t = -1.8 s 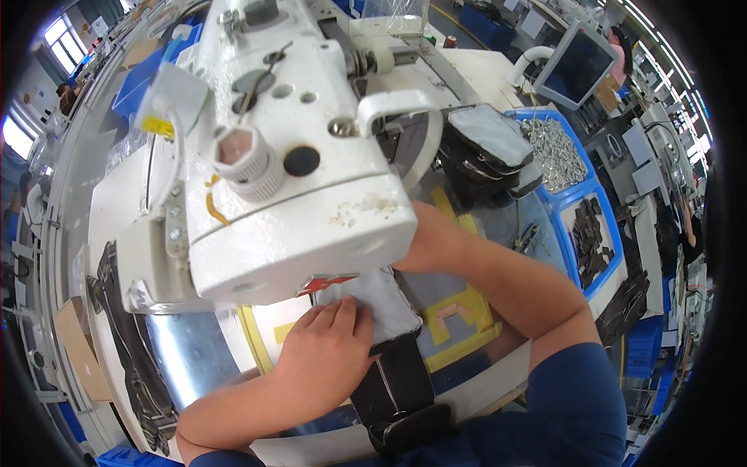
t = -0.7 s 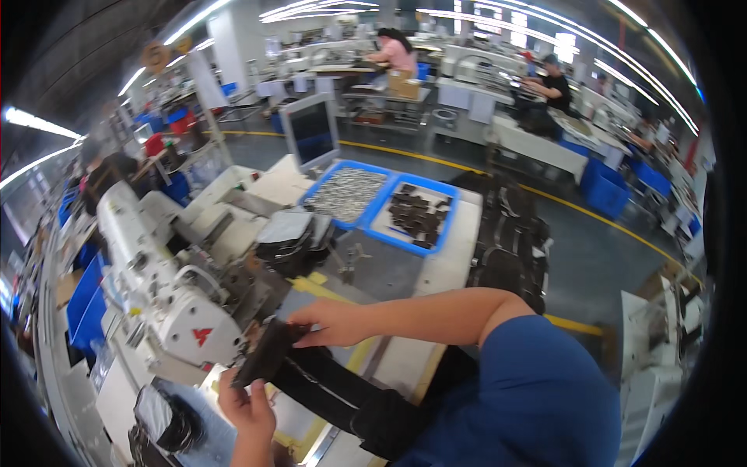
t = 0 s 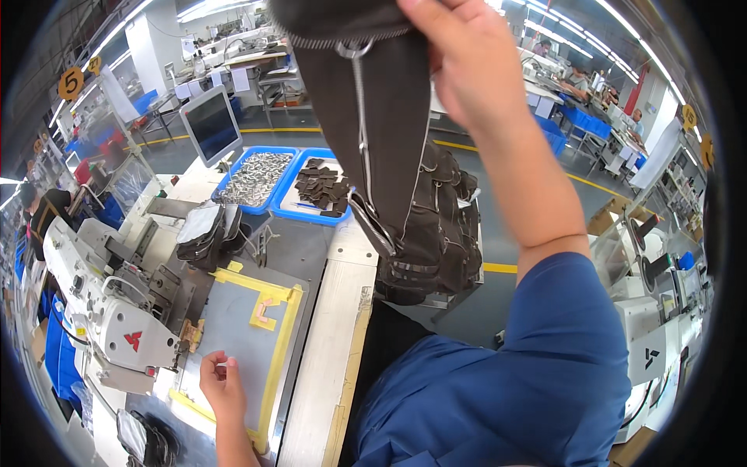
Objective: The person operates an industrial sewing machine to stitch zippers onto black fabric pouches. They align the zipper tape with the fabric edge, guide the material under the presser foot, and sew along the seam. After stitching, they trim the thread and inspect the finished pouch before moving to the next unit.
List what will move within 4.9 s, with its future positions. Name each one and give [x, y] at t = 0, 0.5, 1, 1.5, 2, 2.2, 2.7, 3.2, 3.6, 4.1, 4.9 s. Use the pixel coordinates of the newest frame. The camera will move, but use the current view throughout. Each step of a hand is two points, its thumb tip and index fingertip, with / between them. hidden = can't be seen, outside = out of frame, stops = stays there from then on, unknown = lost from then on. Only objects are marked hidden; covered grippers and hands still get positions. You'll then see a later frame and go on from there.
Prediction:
black zippered pouch assembly with grey lining: [368, 128] [426, 161] [409, 192] stops
black zipper panel with plaid ends: outside outside outside outside outside outside outside [227, 386] [237, 385] stops
left hand: [229, 362]/[222, 357] [240, 360]/[232, 356] [249, 388]/[232, 381] outside outside outside unknown
right hand: outside [426, 57]/[436, 65] [318, 214]/[316, 207] [274, 313]/[265, 304] [268, 354]/[260, 346] [266, 356]/[261, 347] [264, 369]/[261, 361] [251, 394]/[220, 384] [206, 352]/[192, 343] [186, 334]/[191, 344] [234, 390]/[203, 378]

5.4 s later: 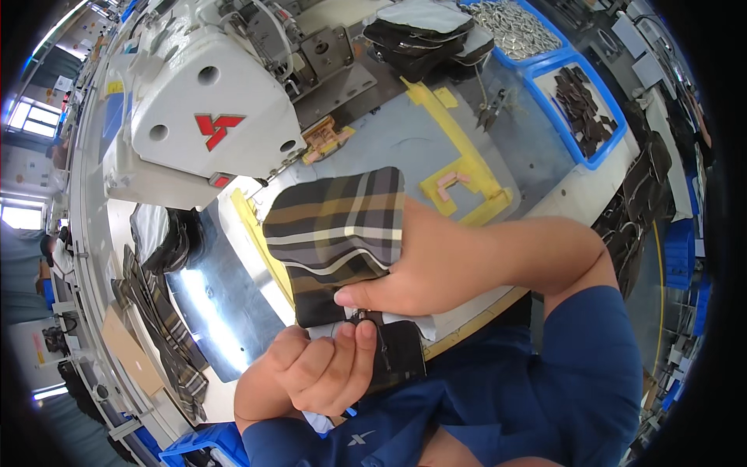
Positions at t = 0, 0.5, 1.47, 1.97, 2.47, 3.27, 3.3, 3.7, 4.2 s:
black zipper panel with plaid ends: [356, 304] [338, 316] [347, 332] [334, 335] [330, 321] [362, 299] [369, 293] [394, 238] [386, 237]
left hand: [351, 332]/[365, 330] [321, 320]/[328, 329] [338, 332]/[343, 343] [331, 368]/[311, 357] [328, 344]/[335, 348] [323, 274]/[323, 244] [331, 255]/[329, 232] [351, 226]/[316, 193] [383, 237]/[342, 173]
right hand: [349, 299]/[314, 255] [375, 296]/[321, 248] [379, 325]/[358, 311] [389, 345]/[376, 336] [381, 343]/[374, 345] [354, 255]/[352, 233] [352, 237]/[352, 216] [352, 162]/[359, 148] [351, 146]/[359, 134]

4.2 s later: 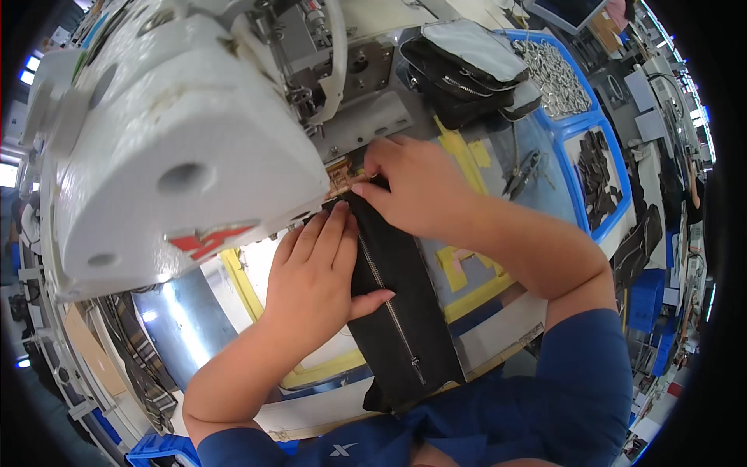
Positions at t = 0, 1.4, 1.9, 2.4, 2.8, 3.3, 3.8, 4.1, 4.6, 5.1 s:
small dark fabric tab: hidden hidden hidden hidden [581, 146] [422, 208] [353, 210] [355, 213] [356, 218] [346, 210]
left hand: [383, 295]/[349, 219] [378, 298]/[348, 218] [379, 297]/[348, 218] [367, 290]/[337, 216] [364, 287]/[338, 215] [381, 293]/[368, 251] [384, 299]/[373, 269] [381, 297]/[372, 268] [374, 280]/[349, 226] [371, 284]/[345, 227]
right hand: [364, 189]/[375, 172] [371, 261]/[364, 212] [370, 261]/[363, 214] [532, 73]/[533, 72] [576, 159]/[586, 155] [437, 221]/[433, 190] [373, 236]/[364, 211] [374, 233]/[364, 210] [372, 226]/[361, 211] [381, 243]/[372, 222]

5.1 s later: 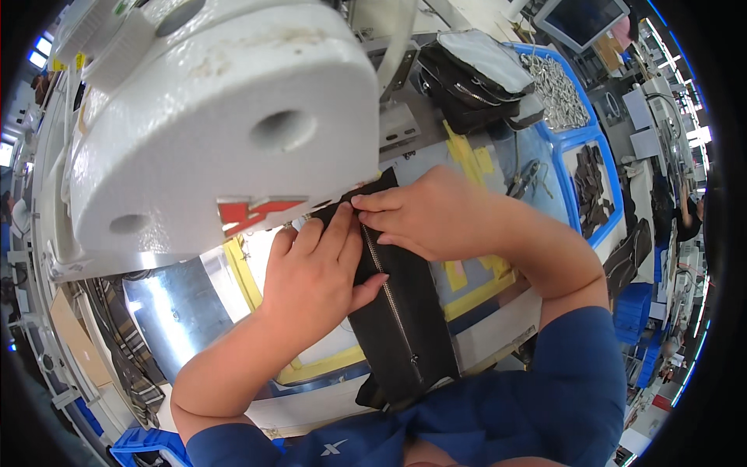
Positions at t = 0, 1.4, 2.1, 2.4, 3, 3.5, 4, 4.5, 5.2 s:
black zipper panel with plaid ends: [392, 298] [377, 311] [357, 308] [383, 302] [390, 296] [399, 299] stops
silver metal D-ring: hidden hidden hidden hidden [561, 93] [372, 222] [353, 217] [356, 215] [360, 213]
left hand: [373, 280]/[352, 222] [359, 281]/[328, 227] [340, 274]/[316, 215] [361, 281]/[342, 219] [376, 274]/[362, 234] [382, 282]/[366, 229] [382, 288]/[363, 226] [381, 290]/[361, 218] [373, 282]/[358, 219]
right hand: [387, 240]/[378, 219] [361, 232]/[354, 218] [352, 235]/[342, 221] [394, 239]/[393, 227] [559, 93]/[560, 89] [400, 213]/[382, 207] [383, 218]/[376, 208] [370, 191]/[369, 185] [387, 219]/[371, 200]

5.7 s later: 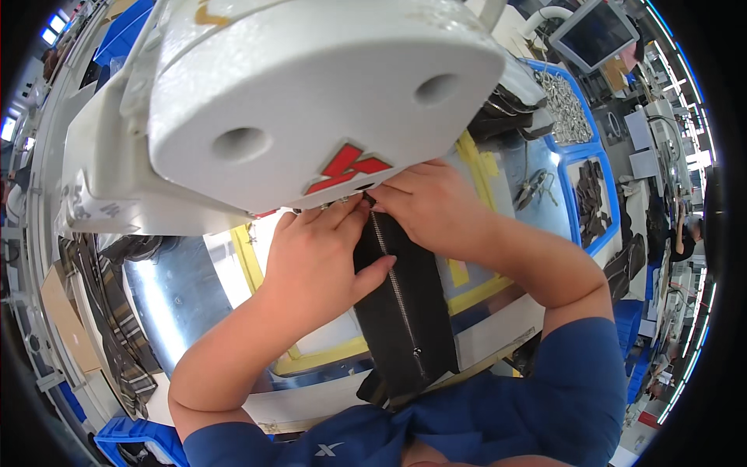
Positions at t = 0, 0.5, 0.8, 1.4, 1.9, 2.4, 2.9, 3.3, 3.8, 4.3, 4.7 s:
black zipper panel with plaid ends: [400, 298] [382, 304] [379, 303] [382, 309] [381, 311] [371, 295] stops
silver metal D-ring: [370, 205] [351, 206] hidden hidden hidden [348, 197] stops
left hand: [379, 261]/[358, 209] [364, 259]/[339, 212] [363, 259]/[337, 211] [358, 263]/[337, 213] [360, 256]/[338, 206] outside unknown
right hand: [391, 210]/[379, 198] [375, 215]/[371, 206] [374, 218]/[373, 212] [375, 227]/[363, 196] [368, 224]/[363, 198] [443, 412]/[450, 398] [352, 251]/[357, 242] [332, 232]/[336, 227] [346, 252]/[340, 247] [366, 279]/[354, 275] [449, 393]/[436, 388]

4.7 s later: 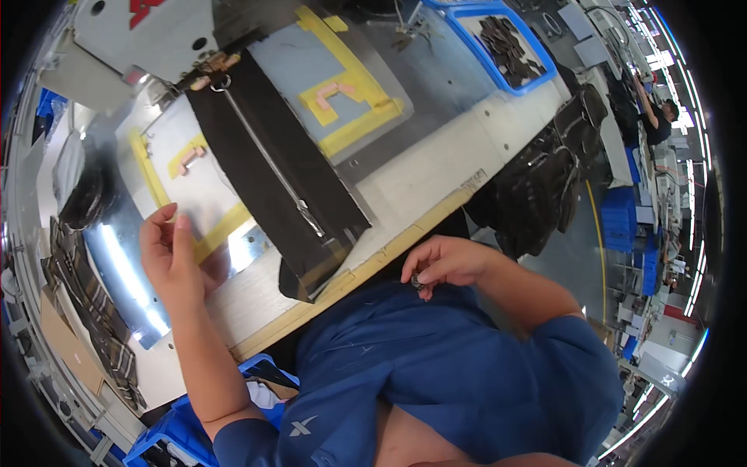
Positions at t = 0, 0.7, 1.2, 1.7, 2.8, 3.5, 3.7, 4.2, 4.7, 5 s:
metal bobbin case: [417, 283] [383, 230] [252, 189] [279, 162] [291, 160] [291, 160] [296, 162] [308, 164] [242, 200] [250, 208]
bobbin of dark thread: hidden hidden hidden [244, 202] [227, 222] [229, 214] [248, 214] [386, 12] [262, 199] [262, 222]
left hand: [178, 218]/[174, 208] [192, 227]/[188, 213] [228, 201]/[252, 171] [254, 217]/[230, 190] [245, 230]/[212, 213] [243, 228]/[210, 208] [256, 231]/[226, 211] [308, 191]/[309, 152] [275, 234]/[235, 200] [291, 243]/[247, 201]
right hand: [416, 278]/[400, 275] [405, 236]/[370, 211] [265, 210]/[240, 174] [278, 188]/[268, 152] [277, 144]/[284, 144] [314, 79]/[326, 61] [265, 260]/[235, 195] [385, 12]/[378, 23] [270, 199]/[283, 200] [270, 229]/[287, 209]

